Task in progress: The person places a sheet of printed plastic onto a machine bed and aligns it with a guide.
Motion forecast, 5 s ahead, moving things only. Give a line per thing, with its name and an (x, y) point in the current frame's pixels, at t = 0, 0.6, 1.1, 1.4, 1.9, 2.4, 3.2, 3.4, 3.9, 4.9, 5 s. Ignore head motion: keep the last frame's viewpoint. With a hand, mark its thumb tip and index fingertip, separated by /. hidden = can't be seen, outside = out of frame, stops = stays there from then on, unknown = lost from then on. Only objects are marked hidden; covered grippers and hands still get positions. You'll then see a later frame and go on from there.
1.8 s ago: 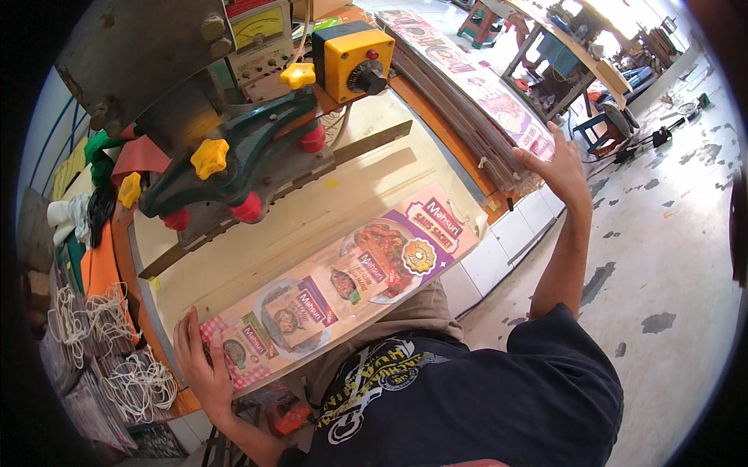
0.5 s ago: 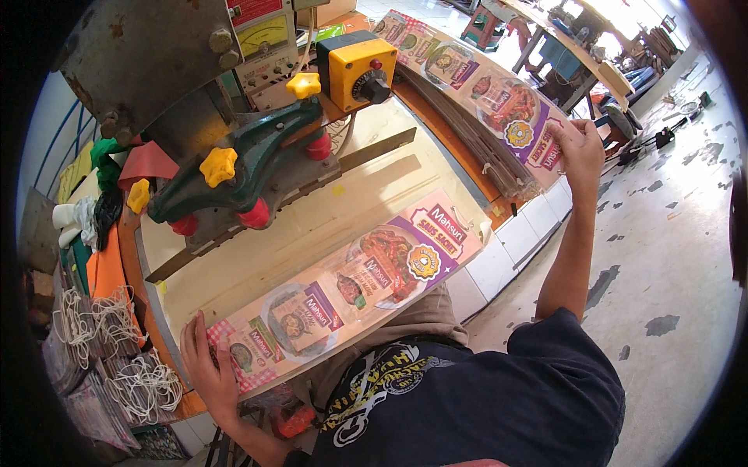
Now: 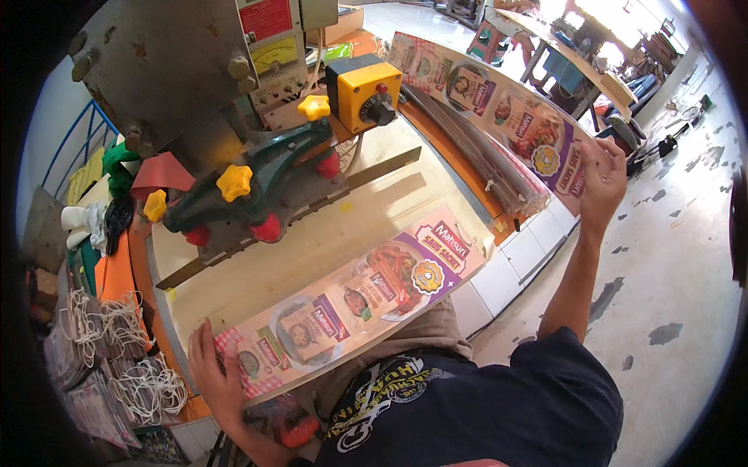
long pink printed Mahsuri sheet in clear plastic: (496, 103) (545, 105) (494, 235) (401, 293) (324, 270) (317, 300) (324, 303) (323, 307) (311, 304) (323, 306) (323, 306)
left hand: (229, 350)/(205, 324) (210, 355)/(191, 329) (212, 355)/(191, 332) (167, 394)/(186, 352) (166, 368)/(163, 349) (162, 377)/(157, 357) (157, 383)/(162, 365) (153, 382)/(159, 363) (149, 385)/(154, 369) (153, 397)/(155, 376) (153, 395)/(155, 375)
right hand: (586, 147)/(596, 145) (626, 207)/(623, 204) (603, 223)/(599, 220) (572, 207)/(569, 201) (497, 143)/(468, 154) (475, 144)/(457, 171) (491, 149)/(469, 176) (494, 151)/(469, 176) (477, 170)/(454, 171) (498, 167)/(475, 165) (498, 167)/(475, 165)

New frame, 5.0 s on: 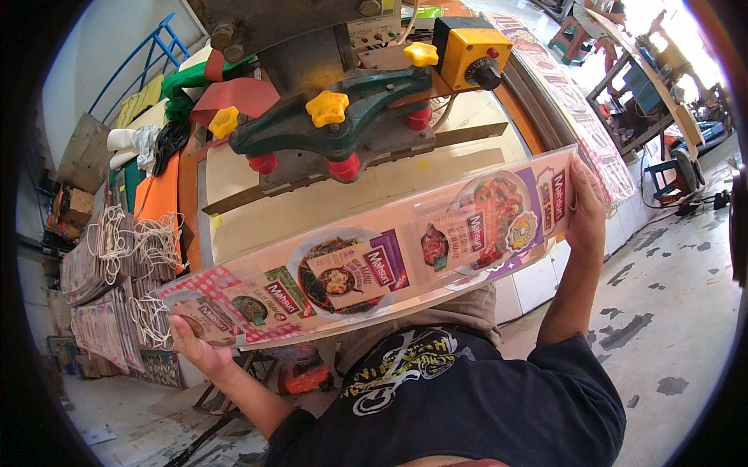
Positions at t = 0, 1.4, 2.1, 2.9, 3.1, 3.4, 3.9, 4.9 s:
long pink printed Mahsuri sheet in clear plastic: (380, 259) (381, 235) (388, 233) (368, 236) (367, 238) (373, 235) (381, 230) (387, 245)
left hand: (173, 320)/(180, 300) (190, 285)/(198, 271) (207, 273)/(186, 238) (190, 279)/(193, 258) (186, 279)/(191, 259) (181, 282)/(182, 261) (176, 282)/(175, 265) (178, 287)/(166, 263)
right hand: (580, 163)/(558, 155) (574, 158)/(561, 157) (580, 166)/(568, 160) (577, 158)/(565, 151) (570, 159)/(556, 154) (569, 163)/(555, 156) (570, 162)/(557, 163) (570, 183)/(558, 164)

